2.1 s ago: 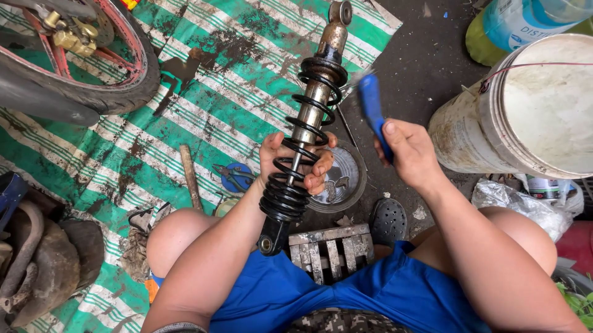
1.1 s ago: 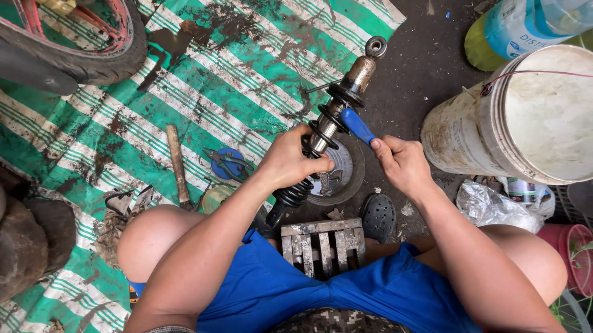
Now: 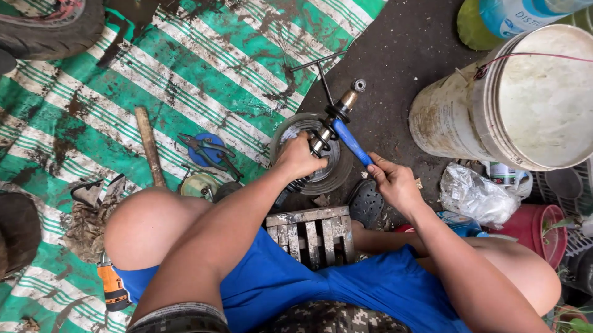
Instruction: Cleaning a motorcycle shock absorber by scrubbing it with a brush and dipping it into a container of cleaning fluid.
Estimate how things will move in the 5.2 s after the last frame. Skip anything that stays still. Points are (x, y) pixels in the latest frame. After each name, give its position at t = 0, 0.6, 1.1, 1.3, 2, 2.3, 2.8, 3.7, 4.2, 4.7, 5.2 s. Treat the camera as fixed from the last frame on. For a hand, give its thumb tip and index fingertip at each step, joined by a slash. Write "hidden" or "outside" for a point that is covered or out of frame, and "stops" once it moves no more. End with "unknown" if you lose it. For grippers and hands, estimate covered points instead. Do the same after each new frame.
blue-handled scrub brush: (353, 145) (354, 142) (349, 137) (334, 120) (367, 157) (344, 169) (358, 156) (385, 131) (365, 116) (357, 109) (362, 83)
left hand: (327, 163)/(311, 146) (329, 162)/(310, 146) (329, 161)/(310, 147) (331, 163)/(310, 146) (327, 162)/(312, 146) (332, 162)/(316, 145) (331, 161)/(316, 145) (326, 156)/(308, 126) (324, 158)/(307, 132) stops
right hand: (370, 170)/(367, 157) (373, 162)/(373, 156) (365, 156)/(363, 153) (351, 139)/(351, 137) (388, 181)/(385, 178) (364, 189)/(365, 182) (331, 159)/(341, 150) (402, 150)/(405, 142) (384, 131)/(386, 124) (370, 123)/(373, 114) (379, 96)/(383, 88)

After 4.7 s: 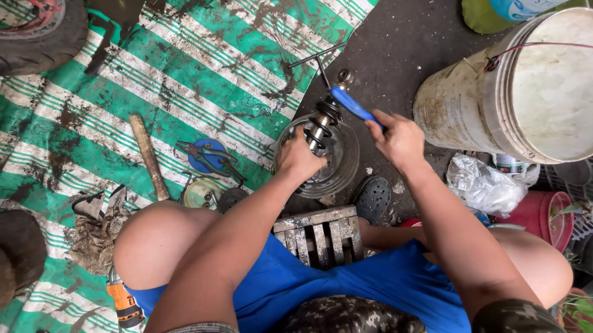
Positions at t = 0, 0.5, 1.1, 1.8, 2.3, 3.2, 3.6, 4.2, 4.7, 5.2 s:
motorcycle shock absorber with black coil spring: (315, 135) (312, 138) (313, 139) (312, 140) (310, 141) (309, 141) stops
blue-handled scrub brush: (356, 108) (360, 81) (349, 98) (356, 88) (357, 89) (350, 88) (353, 92) (354, 95) (341, 104) (358, 124)
left hand: (322, 158)/(304, 133) (321, 159)/(303, 134) (321, 159)/(305, 134) (321, 159)/(305, 136) (320, 161)/(303, 137) (319, 161)/(304, 139) (317, 161)/(305, 140) (316, 164)/(306, 146) (315, 163)/(305, 149) (314, 159)/(295, 140)
right hand: (370, 123)/(373, 113) (378, 95)/(382, 85) (365, 114)/(366, 104) (369, 106)/(373, 95) (368, 107)/(372, 97) (360, 110)/(364, 99) (362, 112)/(367, 102) (362, 117)/(365, 106) (348, 123)/(349, 112) (369, 138)/(371, 130)

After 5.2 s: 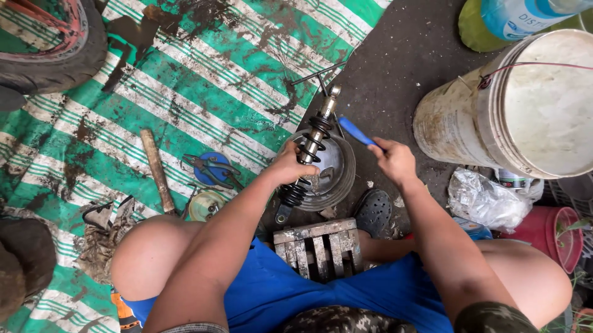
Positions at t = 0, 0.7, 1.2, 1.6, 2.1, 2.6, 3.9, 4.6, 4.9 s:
blue-handled scrub brush: (359, 135) (350, 145) (343, 152) (345, 113) (366, 93) (373, 110) (367, 106) (339, 97) (361, 96)
left hand: (317, 169)/(299, 151) (313, 160)/(310, 155) (324, 173)/(310, 156) (319, 172)/(308, 160) (319, 173)/(307, 163) (318, 172)/(307, 163) (320, 171)/(308, 162) (319, 171)/(308, 160) (320, 169)/(305, 156)
right hand: (371, 148)/(373, 141) (327, 162)/(335, 159) (362, 166)/(363, 161) (362, 135)/(360, 122) (381, 111)/(381, 102) (389, 127)/(386, 119) (385, 120)/(385, 116) (352, 110)/(353, 105) (373, 111)/(373, 105)

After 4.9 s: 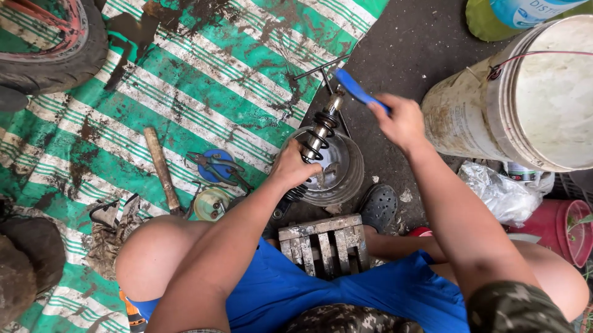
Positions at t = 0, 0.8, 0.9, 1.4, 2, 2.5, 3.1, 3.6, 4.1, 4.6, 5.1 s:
motorcycle shock absorber with black coil spring: (310, 151) (306, 149) (308, 149) (308, 147) (308, 151) (308, 151) (313, 149) (309, 139) (311, 150) stops
blue-handled scrub brush: (359, 92) (368, 111) (342, 95) (336, 100) (368, 125) (368, 105) (383, 154) (371, 153) (360, 152) (358, 100) (371, 100)
left hand: (319, 168)/(304, 154) (317, 172)/(305, 158) (318, 173)/(305, 157) (316, 170)/(306, 157) (314, 170)/(311, 166) (321, 166)/(307, 158) (332, 168)/(308, 140) (314, 158)/(312, 137) (316, 170)/(312, 146) (319, 168)/(314, 146) (315, 173)/(311, 150)
right hand: (372, 106)/(372, 101) (381, 122)/(382, 124) (355, 106)/(357, 107) (348, 110)/(346, 111) (379, 137)/(382, 144) (378, 121)/(376, 125) (416, 172)/(417, 174) (322, 166)/(325, 169) (390, 164)/(387, 160) (378, 116)/(387, 119) (383, 115)/(387, 123)

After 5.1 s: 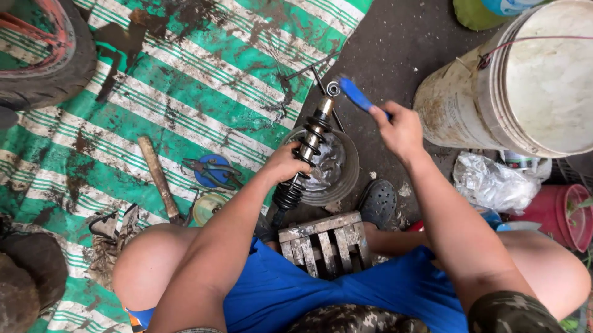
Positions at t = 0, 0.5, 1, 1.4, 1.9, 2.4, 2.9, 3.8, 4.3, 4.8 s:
blue-handled scrub brush: (359, 98) (333, 94) (320, 103) (316, 104) (336, 110) (364, 117) (354, 105) (315, 116) (329, 109) (364, 116)
left hand: (309, 173)/(304, 151) (310, 170)/(303, 148) (320, 166)/(303, 151) (319, 166)/(303, 151) (315, 168)/(303, 151) (310, 168)/(303, 151) (313, 168)/(304, 151) (316, 169)/(306, 154) (311, 168)/(304, 152) (317, 166)/(305, 159)
right hand: (372, 112)/(377, 119) (345, 104)/(356, 116) (334, 112)/(346, 125) (330, 111)/(342, 121) (347, 117)/(362, 130) (377, 125)/(390, 137) (364, 115)/(376, 130) (327, 120)/(345, 126) (338, 115)/(354, 126) (376, 120)/(393, 130)

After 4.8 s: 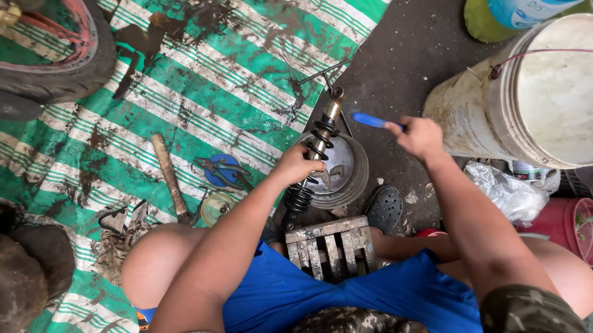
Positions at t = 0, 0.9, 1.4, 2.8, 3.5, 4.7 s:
blue-handled scrub brush: (374, 121) (372, 115) (362, 104) (337, 77) (374, 98) (370, 85)
right hand: (387, 126)/(403, 136) (384, 125)/(397, 138) (372, 115)/(391, 130) (350, 84)/(364, 101) (384, 104)/(400, 120) (378, 91)/(394, 105)

